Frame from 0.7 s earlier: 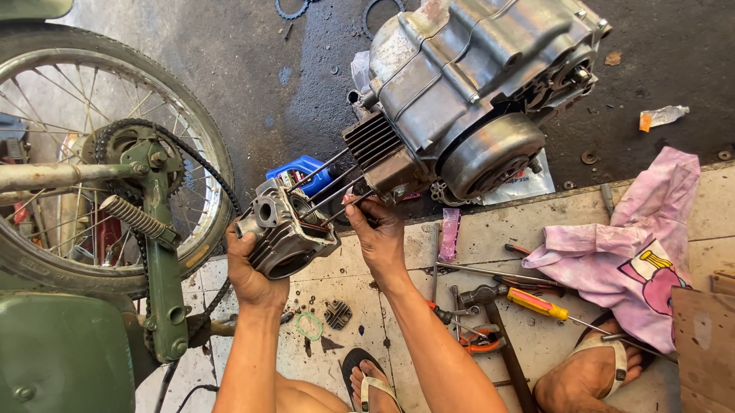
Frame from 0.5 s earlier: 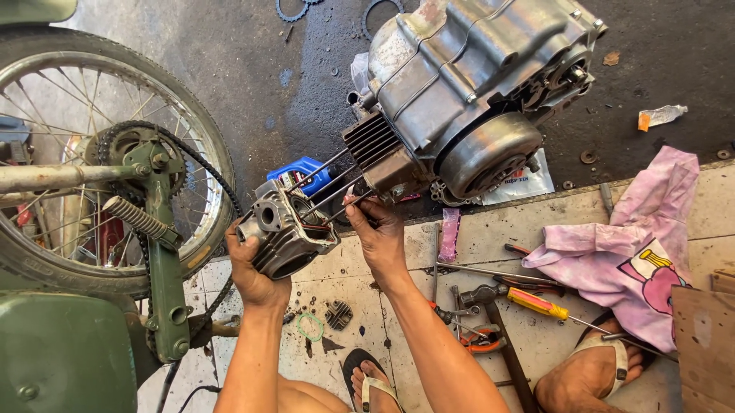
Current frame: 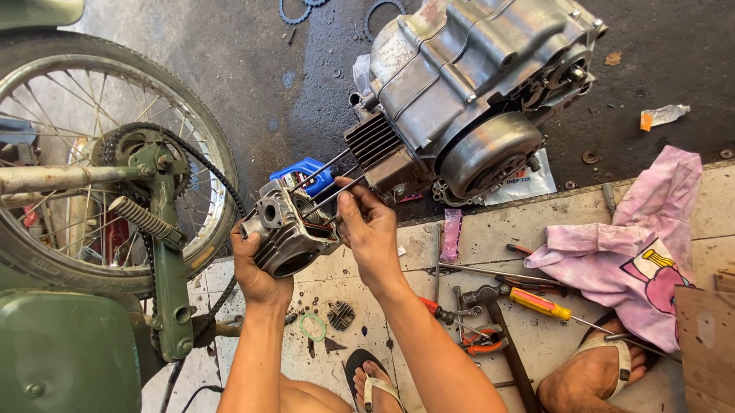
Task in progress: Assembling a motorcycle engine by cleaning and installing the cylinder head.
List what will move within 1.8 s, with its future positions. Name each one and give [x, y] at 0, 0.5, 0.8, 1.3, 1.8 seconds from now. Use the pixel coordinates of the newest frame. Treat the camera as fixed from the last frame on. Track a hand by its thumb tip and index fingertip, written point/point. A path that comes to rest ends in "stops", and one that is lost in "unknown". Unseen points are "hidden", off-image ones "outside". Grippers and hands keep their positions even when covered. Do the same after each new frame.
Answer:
right hand: [343, 196]/[334, 184] [338, 196]/[331, 195] [362, 208]/[356, 206] [336, 183]/[331, 181] [355, 200]/[350, 197]

